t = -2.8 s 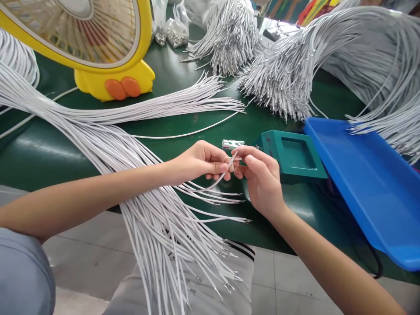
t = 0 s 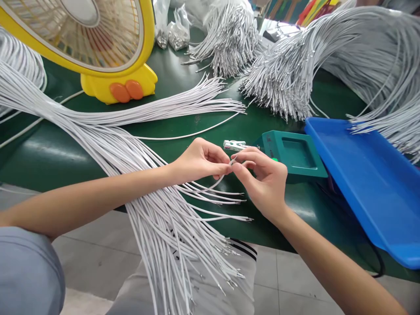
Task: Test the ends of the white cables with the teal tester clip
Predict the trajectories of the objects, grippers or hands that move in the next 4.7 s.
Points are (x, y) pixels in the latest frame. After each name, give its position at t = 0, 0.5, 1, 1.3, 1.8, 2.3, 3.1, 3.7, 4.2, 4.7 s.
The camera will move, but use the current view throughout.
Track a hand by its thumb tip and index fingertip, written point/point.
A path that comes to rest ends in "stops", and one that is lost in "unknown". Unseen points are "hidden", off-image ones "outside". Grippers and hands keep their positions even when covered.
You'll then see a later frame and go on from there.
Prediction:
white cable: (221, 179) (220, 171) (218, 173) (222, 178) (214, 164) (213, 166) (210, 164) hidden hidden hidden
left hand: (241, 175)/(230, 170) (224, 169)/(226, 171) (237, 165)/(230, 164) (235, 170)/(230, 170) (223, 151)/(230, 138) (221, 155)/(224, 147) (224, 148)/(227, 139) (275, 267)/(266, 256) outside (161, 176)/(164, 173)
right hand: (235, 163)/(232, 164) (232, 169)/(237, 180) (238, 160)/(231, 153) (236, 158)/(234, 166) (244, 150)/(243, 142) (241, 151)/(242, 152) (273, 128)/(260, 124) (241, 180)/(224, 175) (230, 178)/(216, 175) (370, 222)/(375, 215)

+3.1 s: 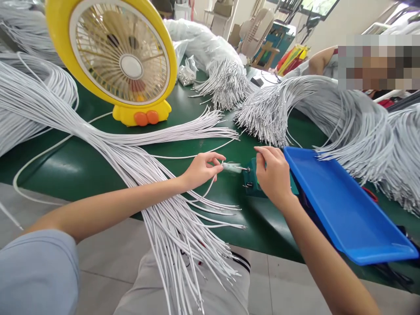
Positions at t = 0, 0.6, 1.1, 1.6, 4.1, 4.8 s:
blue plastic tray: (342, 201) (342, 201) (342, 201) (336, 200) outside outside
left hand: (225, 169)/(226, 161) (262, 252)/(256, 248) (266, 310)/outside (177, 189)/(176, 186) (182, 185)/(181, 184) (224, 142)/(224, 145)
right hand: (259, 157)/(250, 152) (237, 194)/(225, 189) (229, 192)/(218, 190) (329, 229)/(333, 224) unknown

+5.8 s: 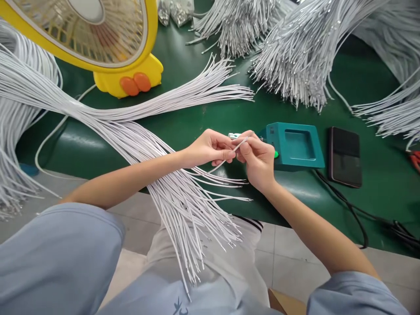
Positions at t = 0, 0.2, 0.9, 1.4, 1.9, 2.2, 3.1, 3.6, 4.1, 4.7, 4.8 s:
right hand: (239, 144)/(231, 147) (236, 145)/(237, 136) (240, 146)/(244, 134) (237, 147)/(242, 142) (242, 142)/(239, 144) (242, 144)/(240, 146) (239, 143)/(238, 151) (237, 148)/(242, 132) (238, 147)/(239, 143) (243, 144)/(242, 154) (245, 145)/(242, 148)

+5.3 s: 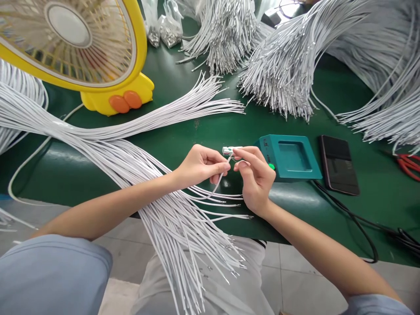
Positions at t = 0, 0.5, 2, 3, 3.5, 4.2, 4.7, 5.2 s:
white cable: (219, 180) (219, 181) (214, 177) (216, 179) (216, 180) (208, 171) (214, 173) (217, 172)
left hand: (236, 168)/(226, 173) (238, 176)/(227, 173) (230, 158)/(226, 161) (233, 170)/(226, 169) (234, 172)/(226, 171) (217, 149)/(221, 152) (222, 156)/(226, 146) (224, 159)/(226, 150)
right hand: (242, 161)/(233, 151) (233, 160)/(232, 164) (235, 161)/(234, 149) (233, 162)/(229, 159) (234, 160)/(230, 157) (237, 163)/(240, 174) (239, 155)/(241, 150) (241, 154)/(243, 157)

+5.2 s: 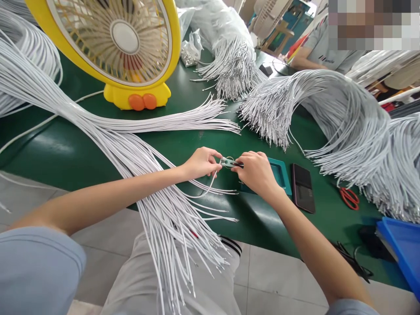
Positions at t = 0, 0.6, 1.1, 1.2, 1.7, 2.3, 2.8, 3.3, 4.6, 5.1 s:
left hand: (222, 168)/(224, 161) (221, 167)/(224, 159) (244, 185)/(248, 181) (254, 206)/(257, 207) (263, 246)/(244, 238) (163, 131)/(161, 134) (159, 129)/(155, 127) (162, 131)/(154, 133) (247, 220)/(235, 221) (236, 185)/(227, 186)
right hand: (235, 166)/(236, 169) (247, 154)/(240, 153) (245, 179)/(236, 173) (242, 178)/(233, 174) (226, 179)/(216, 179) (206, 208)/(194, 206) (207, 204)/(195, 204) (208, 205)/(196, 206) (207, 200)/(204, 207) (236, 169)/(231, 174)

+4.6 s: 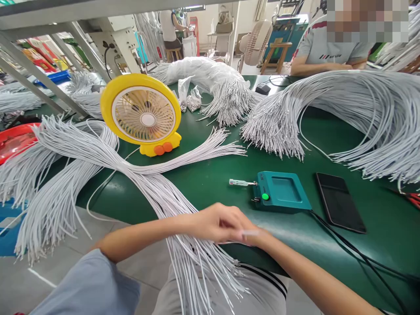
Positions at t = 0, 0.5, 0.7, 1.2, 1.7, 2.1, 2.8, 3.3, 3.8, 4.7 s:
left hand: (243, 237)/(237, 240) (234, 205)/(231, 207) (233, 200)/(231, 202) (233, 202)/(232, 204) (233, 202)/(232, 203) (234, 206)/(232, 206) (233, 201)/(231, 203) (232, 201)/(229, 204) (233, 207)/(226, 205) (235, 206)/(229, 206)
right hand: (217, 223)/(215, 230) (233, 191)/(232, 196) (230, 193)/(229, 197) (231, 194)/(230, 190) (235, 194)/(234, 194) (233, 193)/(233, 200) (231, 193)/(232, 198) (235, 192)/(235, 195) (231, 194)/(231, 199) (233, 193)/(232, 195)

